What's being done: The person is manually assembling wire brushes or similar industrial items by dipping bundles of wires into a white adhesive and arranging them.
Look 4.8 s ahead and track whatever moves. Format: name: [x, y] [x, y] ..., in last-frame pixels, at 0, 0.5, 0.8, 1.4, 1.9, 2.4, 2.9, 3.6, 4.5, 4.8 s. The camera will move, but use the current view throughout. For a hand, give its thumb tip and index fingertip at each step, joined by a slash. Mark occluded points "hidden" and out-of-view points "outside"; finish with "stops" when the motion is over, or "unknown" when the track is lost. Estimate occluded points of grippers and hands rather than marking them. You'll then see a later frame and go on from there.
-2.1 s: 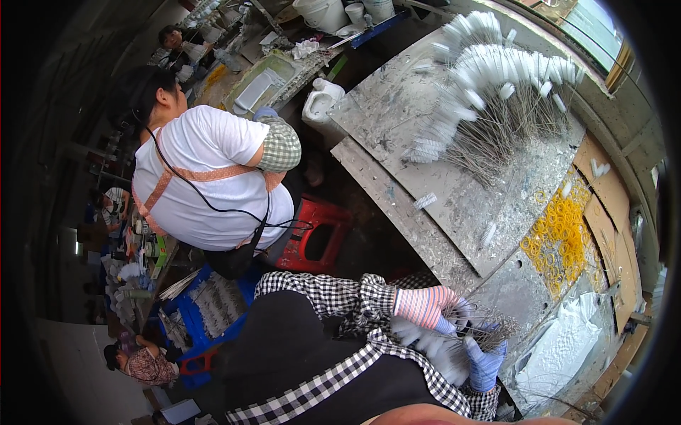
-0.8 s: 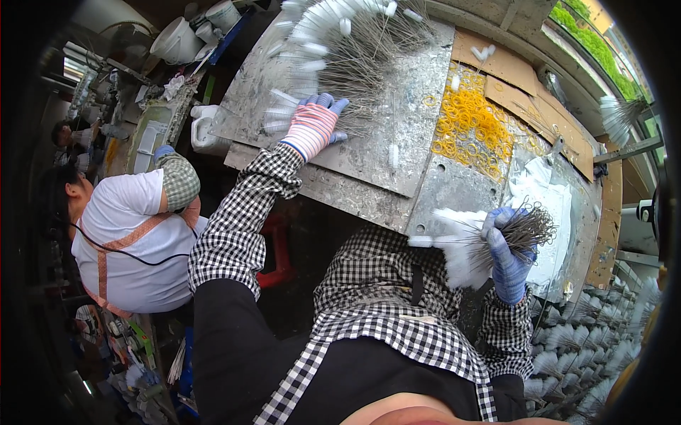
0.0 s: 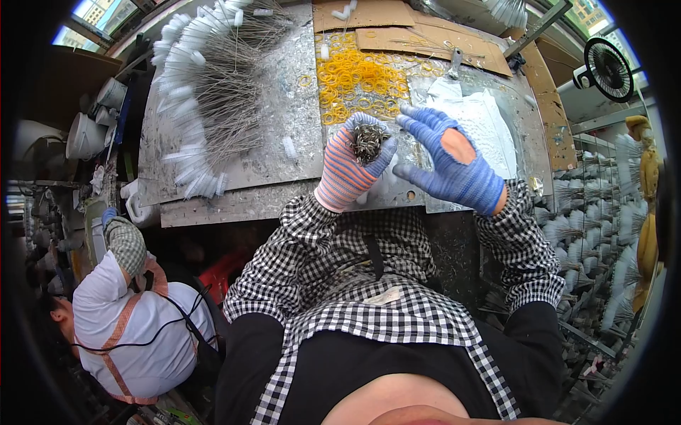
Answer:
bundle of white-bristled wire brushes: [365, 149] [359, 192] [359, 157] [368, 151] [362, 149] [365, 174] [384, 192] [380, 167] [483, 164] [479, 163]
left hand: [397, 145]/[391, 128] [409, 143]/[399, 115] [392, 102]/[364, 69] [386, 107]/[406, 98] [379, 102]/[385, 92] [379, 153]/[394, 149] [405, 189]/[415, 181] [404, 146]/[417, 136] [525, 147]/[531, 144] [524, 141]/[529, 139]
right hand: [405, 167]/[406, 119] [313, 201]/[281, 137] [352, 202]/[337, 92] [345, 154]/[350, 133] [344, 146]/[346, 136] [359, 167]/[362, 149] [360, 151]/[362, 132] [356, 169]/[360, 146] [461, 160]/[465, 136] [468, 147]/[470, 133]

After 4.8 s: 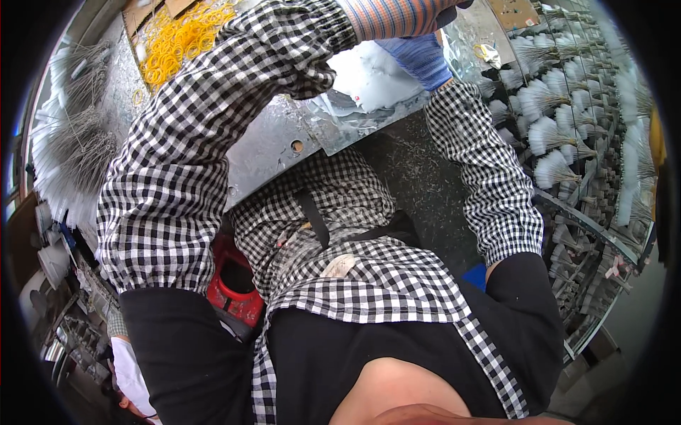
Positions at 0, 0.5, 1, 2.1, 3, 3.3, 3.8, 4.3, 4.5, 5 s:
bundle of white-bristled wire brushes: [388, 51] [374, 58] [367, 60] [372, 60] [373, 64] [365, 63] [381, 55] [172, 120] [162, 128] [125, 124]
left hand: outside outside outside [431, 1]/outside [439, 18]/[441, 10] [436, 18]/[439, 11] [426, 37]/outside [240, 114]/[243, 100] [220, 137]/[212, 132] [162, 84]/[153, 57]
right hand: [374, 34]/[366, 17] [378, 14]/outside [358, 14]/outside [375, 23]/[379, 5] [380, 39]/[382, 19] [370, 42]/[379, 11] [358, 39]/[357, 3] [239, 68]/[226, 46] [211, 49]/[205, 44] [173, 34]/[172, 30]

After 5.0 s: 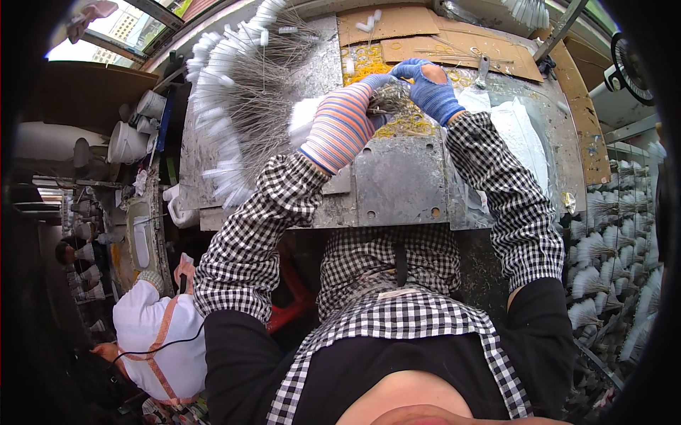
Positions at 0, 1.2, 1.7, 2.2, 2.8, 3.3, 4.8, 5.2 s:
bundle of white-bristled wire brushes: [346, 112] [420, 169] [390, 173] [380, 193] [364, 187] [350, 170] [493, 116] [498, 135]
yellow rubber band: [396, 85] [445, 114] [362, 130] hidden hidden hidden [512, 111] [521, 159]
left hand: [390, 113]/[394, 91] [472, 149]/[464, 142] [403, 163]/[404, 146] [378, 204]/[387, 185] [357, 200]/[369, 189] [337, 183]/[351, 172] [508, 135]/[516, 117] [510, 156]/[526, 147]
right hand: [393, 81]/[393, 76] [498, 115]/[454, 61] [417, 178]/[434, 94] [500, 216]/[510, 203] [479, 223]/[483, 211] [469, 227]/[474, 217] [486, 158]/[488, 151] [489, 157]/[492, 147]

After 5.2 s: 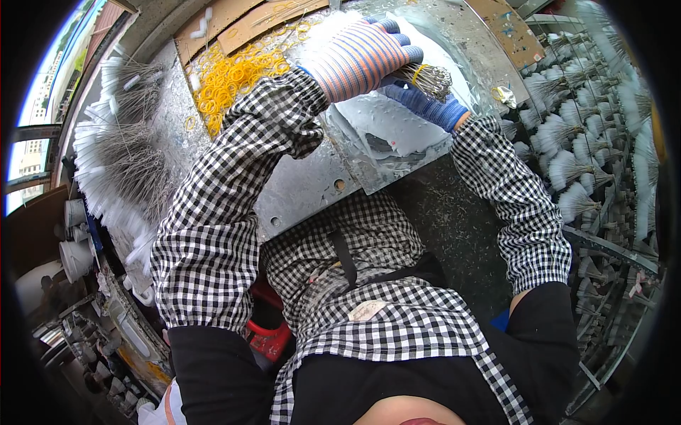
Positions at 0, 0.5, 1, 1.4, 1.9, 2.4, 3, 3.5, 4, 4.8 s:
bundle of white-bristled wire brushes: [372, 62] [366, 52] [324, 43] [328, 47] [332, 52] [351, 40] [342, 35] [372, 41] [355, 36] [383, 52]
yellow rubber band: [416, 74] [406, 56] hidden hidden hidden outside outside outside outside [422, 60]
left hand: [399, 77]/[415, 57] [401, 67]/[411, 40] outside outside outside [389, 14]/outside [384, 19]/outside [403, 39]/outside [402, 39]/[403, 5] [408, 53]/[422, 43]
right hand: [381, 90]/[382, 77] [379, 87]/[383, 76] [370, 67]/[374, 53] [363, 65]/[369, 51] [375, 62]/[376, 56] [381, 63]/[387, 53] [382, 61]/[374, 37] [399, 59]/[393, 42] [394, 50]/[397, 43] [392, 68]/[390, 57]

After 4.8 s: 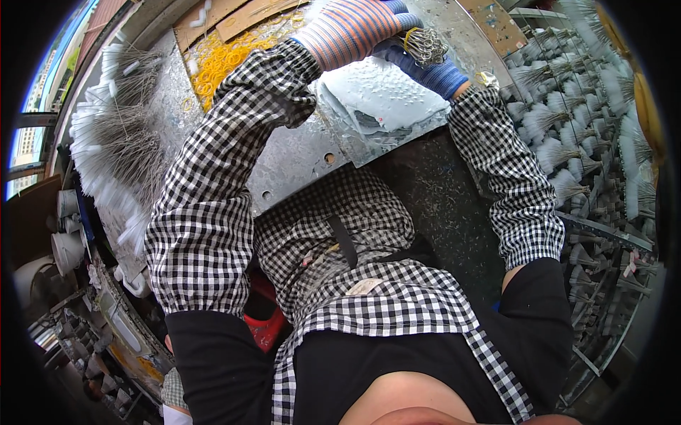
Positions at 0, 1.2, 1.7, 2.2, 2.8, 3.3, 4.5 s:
bundle of white-bristled wire brushes: [372, 32] [361, 45] [343, 44] [387, 4] [369, 48] [355, 40] [268, 140]
yellow rubber band: [410, 39] [397, 46] [388, 49] outside [407, 63] [397, 52] hidden
left hand: [397, 33]/[410, 24] [381, 38]/[392, 31] [373, 34]/[382, 29] [410, 26]/[413, 6] [387, 47]/[394, 42] [379, 49]/[399, 32] [259, 169]/[274, 151]
right hand: [381, 51]/[379, 41] [376, 57]/[375, 52] [367, 59]/[368, 50] [414, 39]/[411, 30] [377, 63]/[379, 53] [374, 63]/[376, 59] outside

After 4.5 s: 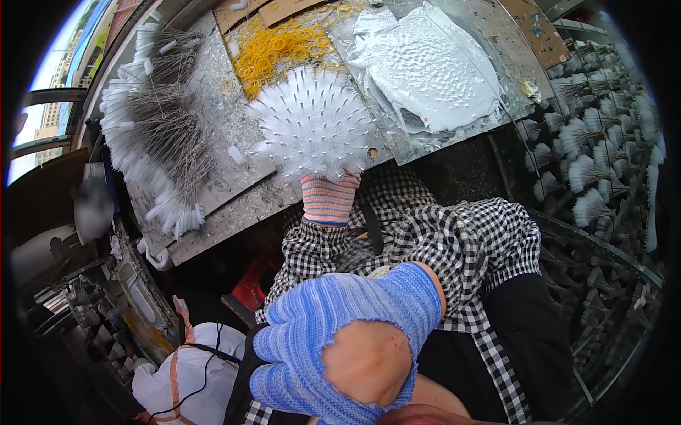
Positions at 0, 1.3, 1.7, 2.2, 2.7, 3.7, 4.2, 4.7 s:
bundle of white-bristled wire brushes: [314, 127] [292, 134] [305, 99] [324, 83] [328, 77] [380, 29] [409, 47] [408, 46]
yellow rubber band: hidden [237, 97] [259, 52] hidden hidden [422, 22] [444, 55] [439, 50]
left hand: [302, 155]/[319, 139] [301, 134]/[266, 90] [317, 102]/[290, 53] [322, 73]/[307, 40] [337, 57]/[314, 0] [414, 39]/[419, 11] [430, 41]/[432, 37] [423, 42]/[429, 36]
right hand: [329, 422]/[285, 418] [344, 144]/[336, 135] [364, 116]/[362, 98] [387, 104]/[381, 89] [366, 94]/[367, 69] [418, 64]/[404, 56] [416, 60]/[415, 51] [412, 61]/[409, 52]

